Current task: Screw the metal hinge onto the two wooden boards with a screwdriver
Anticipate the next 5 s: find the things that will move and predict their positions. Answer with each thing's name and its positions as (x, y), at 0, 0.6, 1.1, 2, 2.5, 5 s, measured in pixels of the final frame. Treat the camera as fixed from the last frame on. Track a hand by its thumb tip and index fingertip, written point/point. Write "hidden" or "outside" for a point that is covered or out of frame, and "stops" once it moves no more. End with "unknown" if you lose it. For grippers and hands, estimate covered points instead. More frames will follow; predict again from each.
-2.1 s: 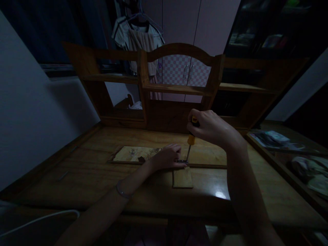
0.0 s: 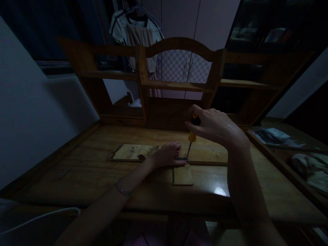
yellow and black screwdriver: (193, 136) (192, 137) (191, 136) (191, 136) (192, 135) (230, 185)
right hand: (189, 122)/(191, 115) (190, 125)/(187, 119) (189, 123)/(187, 119) (189, 123)/(189, 118) (186, 120)/(191, 115) (188, 192)/(183, 184)

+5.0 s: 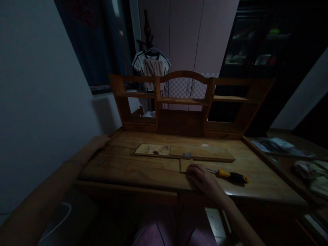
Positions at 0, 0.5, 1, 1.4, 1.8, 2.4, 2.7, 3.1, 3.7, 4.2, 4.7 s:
right hand: (192, 177)/(187, 171) (191, 175)/(187, 171) (191, 175)/(187, 171) (193, 175)/(188, 172) (195, 173)/(188, 166) (198, 172)/(191, 164) (199, 174)/(194, 166) (199, 178)/(193, 169) (194, 179)/(190, 166) (192, 173)/(189, 162) (191, 174)/(189, 162)

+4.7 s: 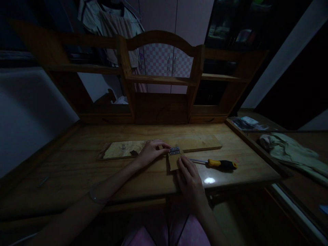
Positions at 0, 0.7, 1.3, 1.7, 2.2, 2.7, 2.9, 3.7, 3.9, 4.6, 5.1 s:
left hand: (171, 150)/(171, 149) (171, 151)/(172, 150) (172, 152)/(173, 152) (169, 152)/(176, 150) (170, 153)/(178, 151) (171, 153)/(177, 149) (170, 151)/(174, 149) (168, 143)/(163, 159) (168, 149)/(165, 163) (175, 159)/(174, 160) (176, 161)/(178, 160)
right hand: (180, 172)/(177, 159) (180, 172)/(177, 159) (180, 172)/(177, 159) (179, 172)/(177, 159) (179, 172)/(177, 159) (179, 172)/(177, 159) (179, 172)/(178, 159) (179, 172)/(178, 159) (180, 172)/(178, 159) (181, 170)/(181, 159) (218, 169)/(220, 154)

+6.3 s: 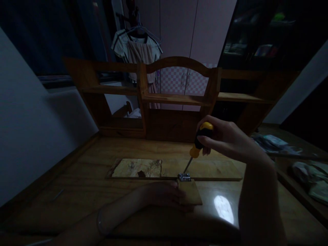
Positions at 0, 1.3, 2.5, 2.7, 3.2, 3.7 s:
yellow and black screwdriver: (196, 150) (191, 153) (189, 156) stops
right hand: (198, 140)/(197, 131) (194, 147)/(193, 140) (192, 147)/(191, 142) stops

